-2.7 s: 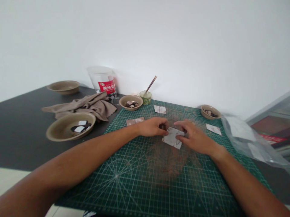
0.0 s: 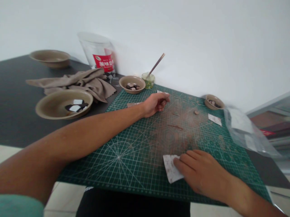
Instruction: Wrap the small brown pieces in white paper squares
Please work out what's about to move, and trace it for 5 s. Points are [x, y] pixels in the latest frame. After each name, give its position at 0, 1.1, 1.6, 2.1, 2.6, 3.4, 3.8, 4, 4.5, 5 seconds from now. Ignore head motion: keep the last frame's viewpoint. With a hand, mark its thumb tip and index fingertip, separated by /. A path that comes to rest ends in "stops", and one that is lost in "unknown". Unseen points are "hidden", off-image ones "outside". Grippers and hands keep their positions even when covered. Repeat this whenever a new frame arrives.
stained white paper square: [174, 168] [173, 121] [206, 153] [193, 134] [194, 131] [186, 126] [183, 127] [182, 122] [181, 130] [180, 130]
right hand: [184, 168]/[176, 166] [180, 125]/[175, 123] [214, 149]/[201, 149] [191, 133]/[186, 132] [195, 130]/[188, 130] [191, 127]/[182, 126] [190, 130]/[180, 128] [190, 126]/[178, 123] [187, 130]/[175, 126] [187, 132]/[178, 127]

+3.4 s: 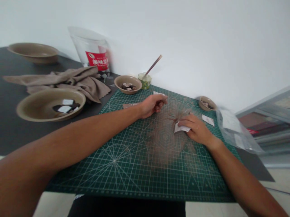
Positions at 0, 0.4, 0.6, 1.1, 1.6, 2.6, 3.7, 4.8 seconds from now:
stained white paper square: [182, 127] [179, 128] [178, 123] [177, 131] [176, 131] [176, 128] [167, 125] [150, 162]
right hand: [186, 128]/[178, 127] [186, 131]/[176, 129] [186, 127]/[175, 124] [183, 131]/[172, 127] [183, 133]/[174, 128] [183, 130]/[172, 125] [175, 132]/[168, 127] [160, 164]/[149, 155]

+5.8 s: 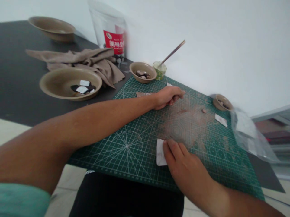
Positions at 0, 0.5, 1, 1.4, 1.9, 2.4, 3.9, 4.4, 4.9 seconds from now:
stained white paper square: [163, 153] [176, 149] [175, 136] [176, 141] [173, 125] [170, 139] [184, 132] [208, 142] [201, 133]
right hand: [175, 157]/[163, 143] [191, 152]/[176, 137] [184, 140]/[174, 131] [188, 145]/[177, 132] [181, 129]/[174, 125] [179, 140]/[171, 132] [192, 136]/[180, 127] [217, 143]/[202, 137] [208, 133]/[193, 129]

